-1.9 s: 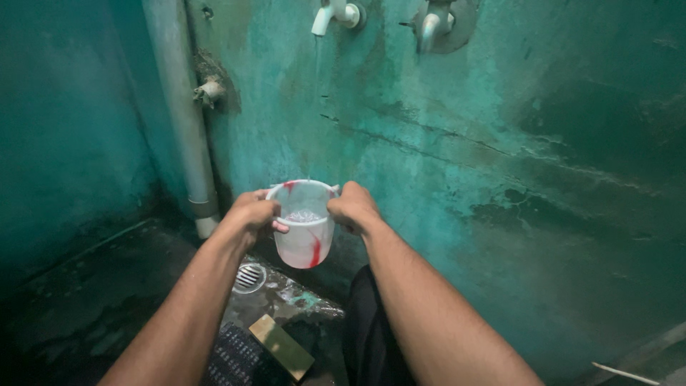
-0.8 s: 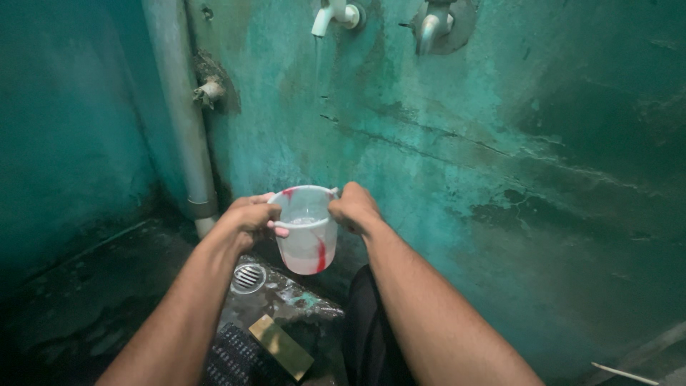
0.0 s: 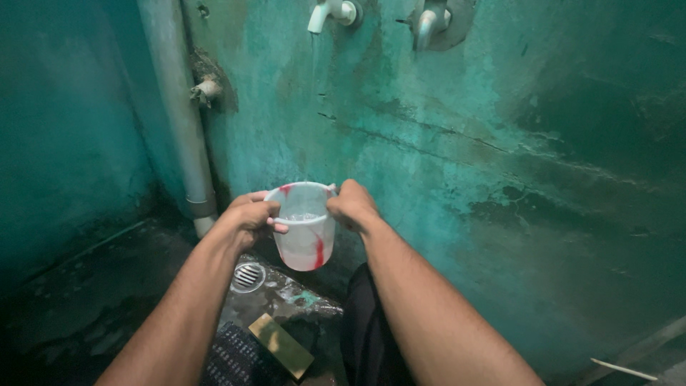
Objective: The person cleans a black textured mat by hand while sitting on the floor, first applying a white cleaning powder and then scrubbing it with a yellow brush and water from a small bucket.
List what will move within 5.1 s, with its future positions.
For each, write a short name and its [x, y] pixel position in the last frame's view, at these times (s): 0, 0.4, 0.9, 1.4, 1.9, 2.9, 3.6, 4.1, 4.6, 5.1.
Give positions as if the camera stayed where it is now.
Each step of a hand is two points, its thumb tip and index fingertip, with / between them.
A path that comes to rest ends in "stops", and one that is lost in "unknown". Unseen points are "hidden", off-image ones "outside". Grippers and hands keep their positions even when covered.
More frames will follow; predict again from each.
left hand: [278, 210]/[286, 201] [278, 212]/[286, 201] [273, 214]/[285, 204] [272, 214]/[277, 199] [280, 210]/[286, 203] [287, 218]/[293, 222] [295, 211]/[296, 194] [261, 164]/[276, 202] [274, 223]/[278, 227] [273, 218]/[279, 217]
right hand: [337, 207]/[339, 206] [336, 206]/[338, 208] [336, 209]/[337, 212] [338, 209]/[338, 211] [336, 206]/[340, 207] [333, 192]/[334, 195] [324, 216]/[321, 215] [331, 207]/[330, 208] [332, 209]/[327, 195] [314, 224]/[305, 182]

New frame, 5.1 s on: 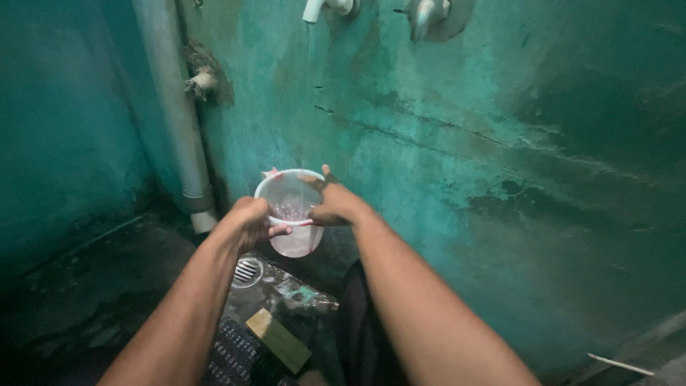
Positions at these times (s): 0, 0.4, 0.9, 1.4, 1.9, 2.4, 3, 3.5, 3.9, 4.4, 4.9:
left hand: [271, 212]/[278, 211] [274, 215]/[280, 211] [276, 212]/[280, 212] [276, 215]/[282, 213] [274, 212]/[278, 214] [273, 214]/[277, 214] [269, 214]/[273, 205] [268, 215]/[272, 198] [268, 214]/[273, 194] [269, 212]/[272, 195] [272, 183]/[265, 186]
right hand: [313, 219]/[304, 176] [306, 193]/[307, 185] [293, 192]/[295, 191] [294, 200]/[294, 197] [296, 207]/[287, 201] [287, 212]/[286, 202] [291, 201]/[292, 195] [292, 202]/[297, 199] [303, 190]/[315, 186] [302, 213]/[311, 222] [313, 204]/[306, 206]

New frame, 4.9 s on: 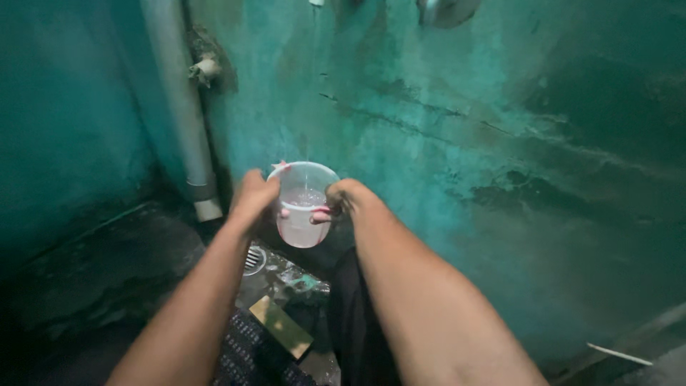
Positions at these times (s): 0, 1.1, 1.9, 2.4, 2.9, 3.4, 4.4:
left hand: [280, 175]/[272, 179] [315, 176]/[311, 174] [314, 176]/[311, 171] [315, 183]/[312, 178] [315, 178]/[311, 173] [298, 166]/[301, 155] [277, 203]/[280, 194]

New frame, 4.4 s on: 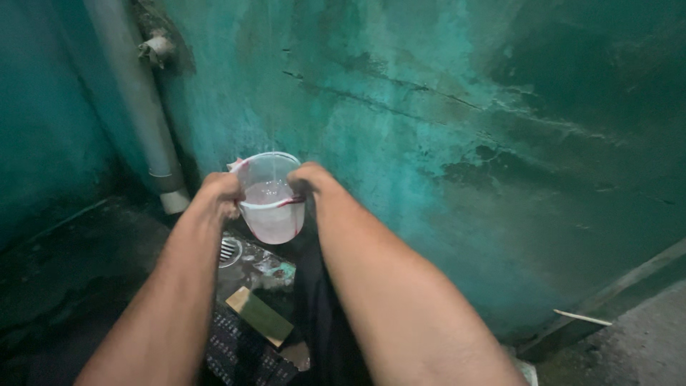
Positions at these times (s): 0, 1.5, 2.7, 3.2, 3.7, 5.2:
left hand: [240, 194]/[244, 184] [160, 150]/[237, 152] [164, 142]/[241, 152] [164, 141]/[247, 157] [165, 141]/[238, 158] [179, 140]/[239, 159]
right hand: [291, 181]/[289, 182] [306, 133]/[301, 158] [351, 118]/[320, 147] [347, 118]/[315, 146] [337, 118]/[303, 143] [333, 115]/[298, 154]

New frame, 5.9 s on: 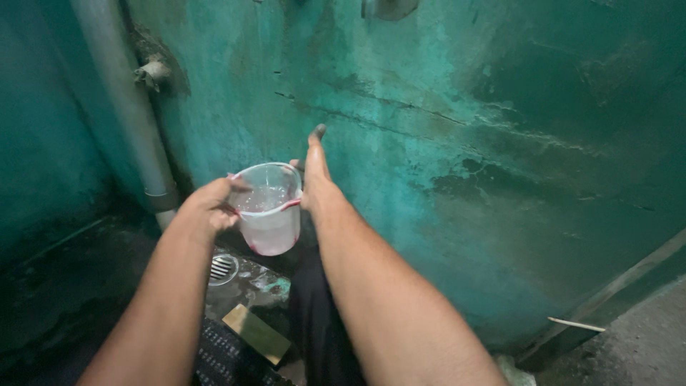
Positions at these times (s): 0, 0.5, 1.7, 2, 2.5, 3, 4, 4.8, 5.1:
translucent white plastic mug with red streaks: [267, 208] [275, 203] [266, 206] [273, 210] [272, 207] [275, 210] [276, 215] [269, 222] [270, 214]
left hand: [248, 182]/[249, 176] [253, 192]/[260, 173] [243, 205]/[253, 177] [245, 203]/[257, 179] [278, 184]/[270, 157] [270, 175]/[266, 175] [256, 159]/[249, 145] outside outside
right hand: [323, 127]/[287, 165] [304, 128]/[294, 157] [292, 200]/[290, 178] [293, 201]/[294, 196] [294, 193]/[296, 191] [298, 195]/[302, 193] [299, 200]/[304, 196] [299, 206]/[307, 201] [296, 206]/[304, 201]

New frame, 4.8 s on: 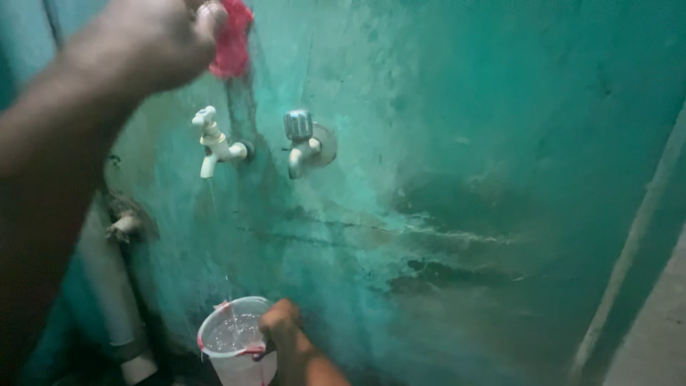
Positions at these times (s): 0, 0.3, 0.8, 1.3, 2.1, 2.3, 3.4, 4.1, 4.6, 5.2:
translucent white plastic mug with red streaks: [239, 343] [240, 334] [243, 336] [231, 342] [228, 348] [230, 348] outside outside outside outside
white plastic tap handle: [205, 116] [206, 112] [209, 106] [211, 101] [216, 103] [218, 100] hidden hidden hidden hidden
left hand: [226, 36]/[214, 43] [245, 98]/[220, 94] [197, 117]/[196, 111] [210, 102]/[203, 102] [180, 107]/[215, 90] [175, 115]/[213, 93] [127, 306]/[152, 220] outside outside outside
right hand: [268, 319]/[277, 311] [265, 319]/[274, 311] [267, 319]/[275, 312] [262, 314]/[271, 309] [258, 316]/[268, 306] [256, 319]/[264, 310] [167, 383]/[171, 381] outside outside outside

